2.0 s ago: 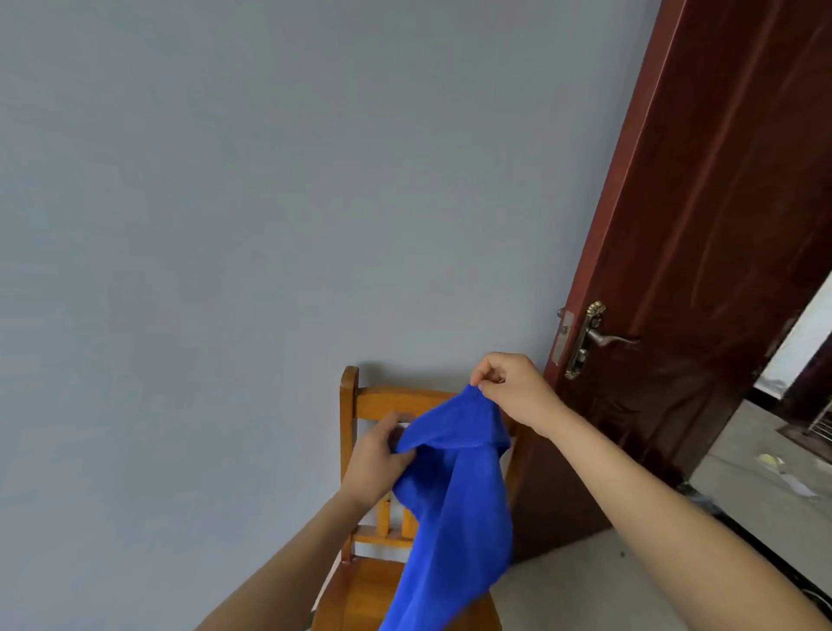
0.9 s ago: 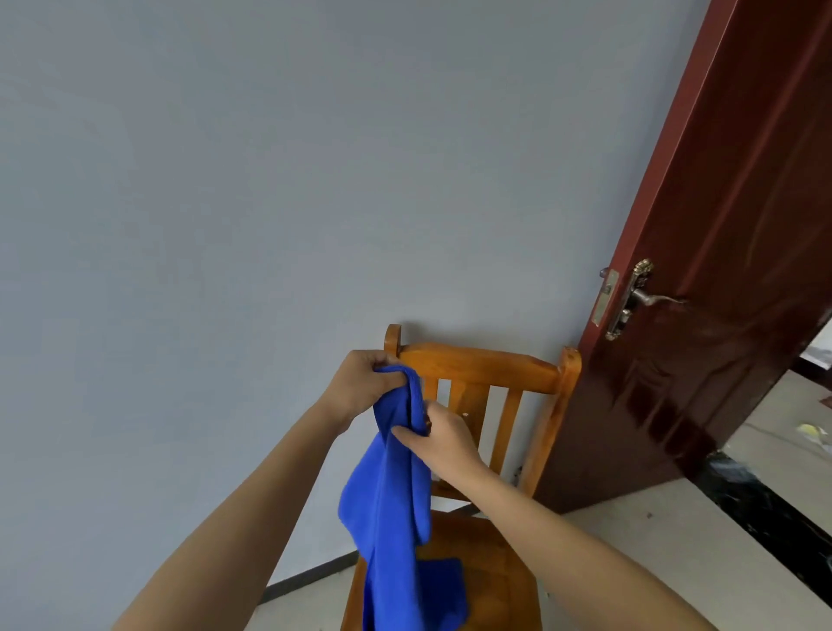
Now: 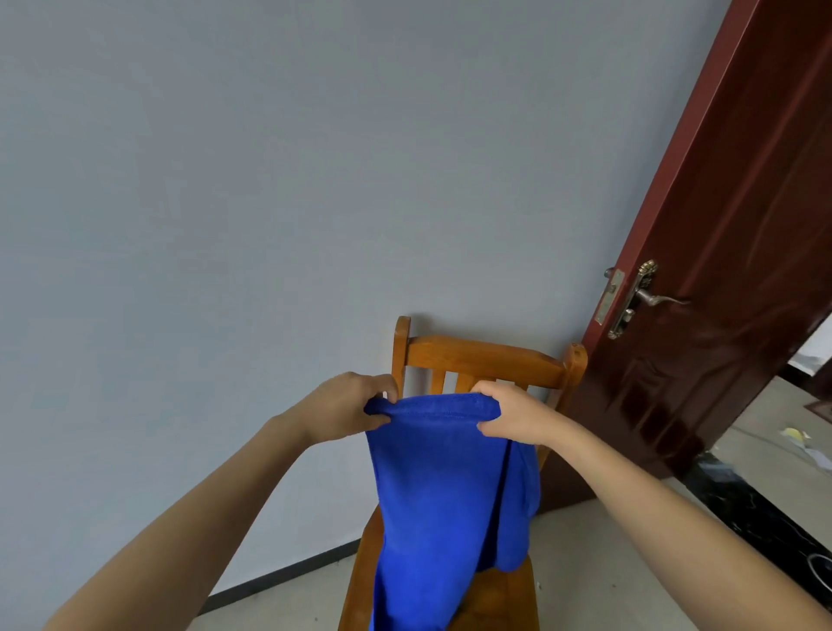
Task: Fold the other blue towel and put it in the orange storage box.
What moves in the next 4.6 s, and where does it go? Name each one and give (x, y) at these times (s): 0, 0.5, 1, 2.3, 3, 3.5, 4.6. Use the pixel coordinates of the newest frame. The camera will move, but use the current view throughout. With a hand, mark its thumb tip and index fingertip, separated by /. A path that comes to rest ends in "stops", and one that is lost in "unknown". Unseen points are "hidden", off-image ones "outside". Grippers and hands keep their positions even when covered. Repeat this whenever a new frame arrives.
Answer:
blue towel with white label: (442, 501) (422, 483) (434, 472) (501, 591) outside (475, 623) outside
left hand: (385, 411)/(392, 403) (367, 377)/(371, 385) (356, 385)/(355, 391) (345, 560)/(358, 574) outside (406, 541)/(410, 548) (402, 554)/(404, 559)
right hand: (472, 425)/(465, 411) (499, 421)/(496, 414) (533, 402)/(531, 403) (631, 549)/(638, 552) outside outside/(608, 630) (559, 600)/(557, 605)

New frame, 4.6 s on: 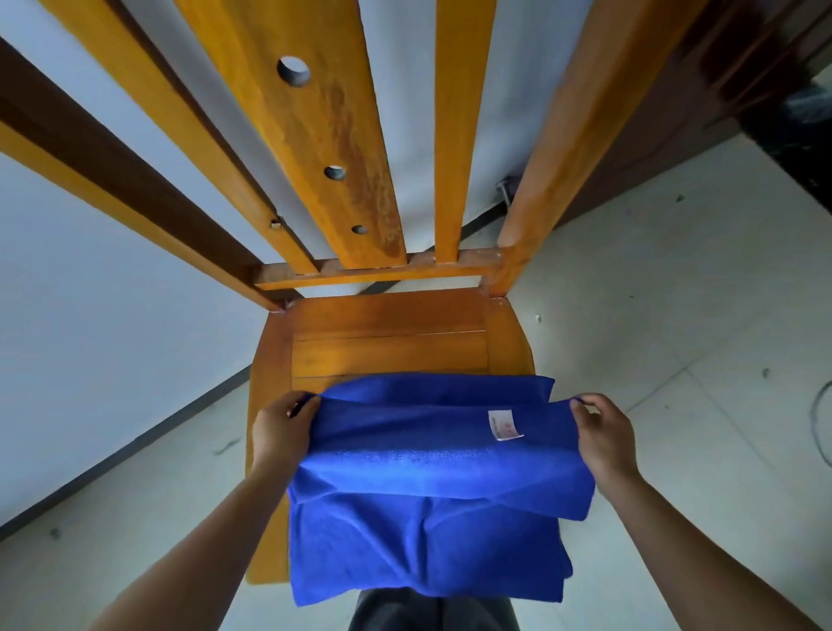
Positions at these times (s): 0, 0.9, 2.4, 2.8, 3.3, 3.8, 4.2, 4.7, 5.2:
blue towel with white label: (433, 488) (427, 477) (394, 434) (400, 464) (404, 460) (383, 486) (292, 409) (350, 472) (399, 489)
left hand: (312, 397)/(320, 398) (322, 379)/(323, 367) (264, 546)/(260, 548) (254, 591)/(256, 571) (278, 583)/(264, 592) (181, 521)/(184, 535) outside (100, 579)/(74, 605) (240, 623)/outside
right hand: (576, 399)/(571, 400) (558, 374)/(553, 375) (542, 529)/(542, 548) (551, 578)/(550, 595) (522, 582)/(539, 562) (610, 486)/(606, 502) (743, 212)/(759, 235) (658, 505)/(664, 524) (587, 562)/(580, 561)

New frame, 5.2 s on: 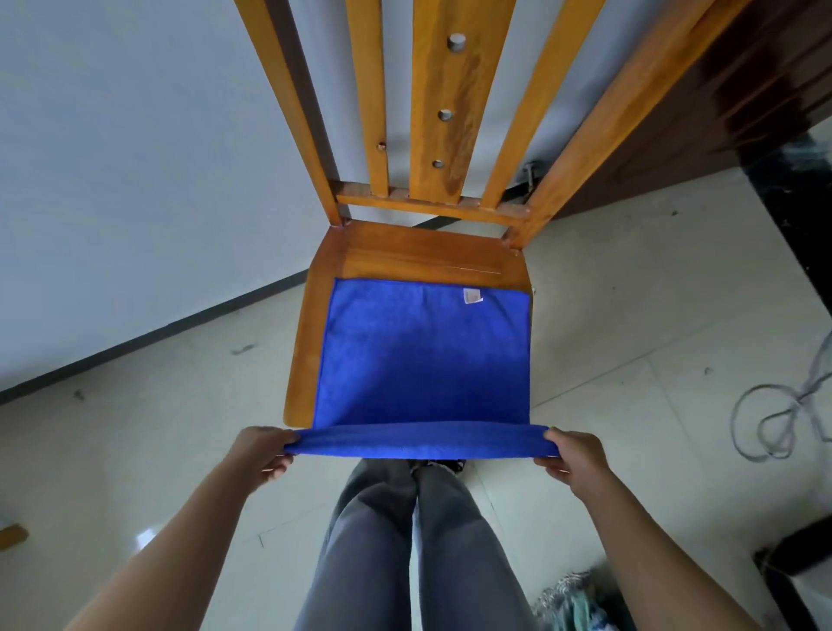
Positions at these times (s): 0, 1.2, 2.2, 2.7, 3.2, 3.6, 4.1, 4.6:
blue towel with white label: (422, 371) (429, 337) (431, 330) (429, 322) (432, 323) (383, 306) (382, 306) (380, 317)
left hand: (293, 441)/(294, 445) (348, 312)/(331, 288) (355, 269)/(358, 269) (359, 338)/(348, 313) (339, 402)/(344, 364) (350, 346)/(362, 351) (351, 319)/(347, 301) (362, 360)/(354, 327)
right hand: (547, 438)/(542, 438) (530, 339)/(548, 326) (530, 291)/(531, 296) (506, 356)/(536, 347) (519, 369)/(521, 369) (385, 332)/(391, 322) (358, 346)/(363, 329) (400, 413)/(394, 368)

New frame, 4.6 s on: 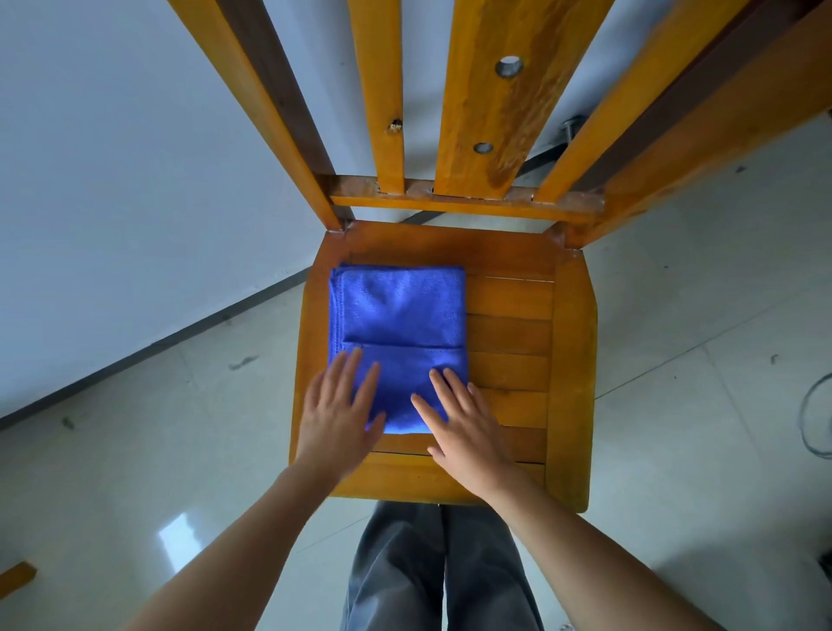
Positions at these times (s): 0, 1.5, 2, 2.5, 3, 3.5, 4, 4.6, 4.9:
blue towel with white label: (399, 345) (647, 489) hidden hidden hidden hidden hidden hidden hidden
left hand: (381, 408)/(367, 363) (439, 550)/(489, 483) unknown
right hand: (433, 466)/(421, 407) (798, 627)/outside unknown

